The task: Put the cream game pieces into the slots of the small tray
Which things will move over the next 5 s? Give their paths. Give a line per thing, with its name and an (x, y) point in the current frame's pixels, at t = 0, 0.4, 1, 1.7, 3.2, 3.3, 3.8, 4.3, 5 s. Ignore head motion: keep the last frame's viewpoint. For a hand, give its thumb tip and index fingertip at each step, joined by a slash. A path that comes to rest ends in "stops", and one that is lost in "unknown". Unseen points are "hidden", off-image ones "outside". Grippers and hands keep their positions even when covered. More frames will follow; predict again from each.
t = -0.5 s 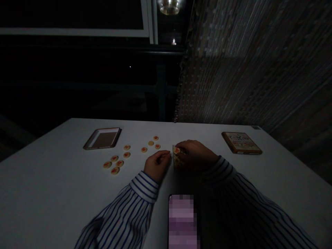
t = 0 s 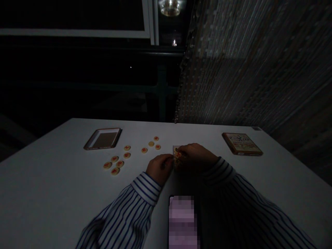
left hand: (172, 160)/(174, 157) (174, 165)/(175, 157) (177, 170)/(177, 157) (177, 171)/(177, 160) (178, 169)/(178, 165) (178, 169)/(178, 165) (178, 168)/(178, 165) (172, 162)/(173, 158) (143, 144)/(143, 143)
right hand: (179, 163)/(179, 155) (179, 164)/(180, 157) (180, 163)/(180, 159) (180, 162)/(181, 161) (180, 162)/(181, 162) (179, 162)/(181, 162) (180, 162)/(181, 162) (180, 160)/(182, 159) (186, 146)/(180, 143)

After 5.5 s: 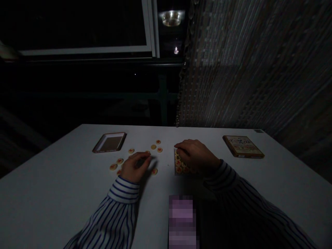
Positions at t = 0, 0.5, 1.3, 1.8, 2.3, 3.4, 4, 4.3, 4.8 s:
cream round game piece with red character: (154, 172) (154, 172) (155, 171) (155, 168) (156, 165) (166, 153) (172, 155) (174, 156) (175, 156)
left hand: (151, 158)/(151, 155) (154, 175)/(154, 165) (155, 175)/(155, 168) (156, 170)/(156, 165) (157, 167)/(157, 162) (170, 156)/(167, 150) (176, 159)/(173, 153) stops
right hand: (179, 150)/(174, 147) (169, 166)/(165, 160) (168, 171)/(166, 167) (170, 169)/(167, 165) (172, 166)/(168, 159) (180, 155)/(175, 149) (180, 153)/(176, 150) (178, 155)/(174, 153) (179, 155)/(174, 155)

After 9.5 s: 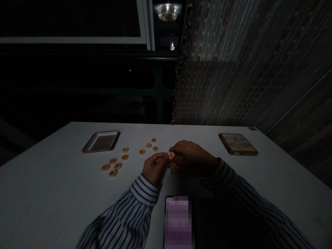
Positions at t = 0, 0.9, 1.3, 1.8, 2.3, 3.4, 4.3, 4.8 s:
cream round game piece with red character: (171, 156) (179, 151) (182, 155) (181, 158) (181, 160) stops
right hand: (173, 158)/(169, 153) (182, 153)/(178, 149) (185, 157)/(182, 156) (186, 162)/(185, 160) (184, 162)/(184, 161) (184, 163)/(184, 163) (184, 151)/(183, 151) (184, 151)/(183, 151)

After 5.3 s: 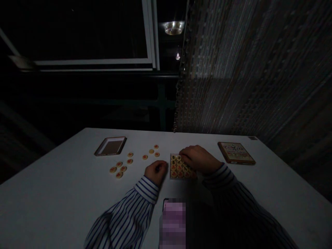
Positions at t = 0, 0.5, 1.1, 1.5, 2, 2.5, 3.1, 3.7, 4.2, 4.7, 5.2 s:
left hand: (166, 164)/(166, 164) (165, 165)/(166, 164) (164, 166)/(166, 165) (163, 166)/(165, 165) (147, 166)/(149, 166) (117, 171)/(118, 169) (108, 174)/(108, 173) (104, 173)/(104, 170) (113, 171)/(112, 168) stops
right hand: (182, 156)/(180, 157) (181, 157)/(179, 157) (184, 158)/(180, 156) (182, 158)/(179, 157) (176, 154)/(173, 155) (158, 151)/(155, 152) (154, 148)/(151, 149) (148, 151)/(145, 152) (133, 158)/(131, 159) (124, 163)/(122, 163) (127, 163)/(125, 163)

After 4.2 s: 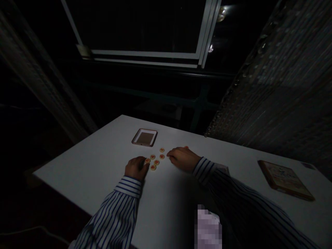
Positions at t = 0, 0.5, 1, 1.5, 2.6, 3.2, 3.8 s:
cream round game piece with red character: (148, 160) (148, 160) (148, 161) (147, 159) (165, 159) (180, 160) (193, 162)
left hand: (148, 162)/(145, 158) (149, 163)/(146, 158) (149, 163)/(147, 158) (149, 161)/(146, 158) (167, 162)/(164, 155) (183, 165)/(179, 157) (196, 167)/(193, 160)
right hand: (171, 157)/(167, 156) (161, 159)/(157, 158) (163, 160)/(160, 159) (165, 158)/(161, 158) (186, 160)/(179, 157) (202, 167)/(195, 161) (212, 167)/(205, 162)

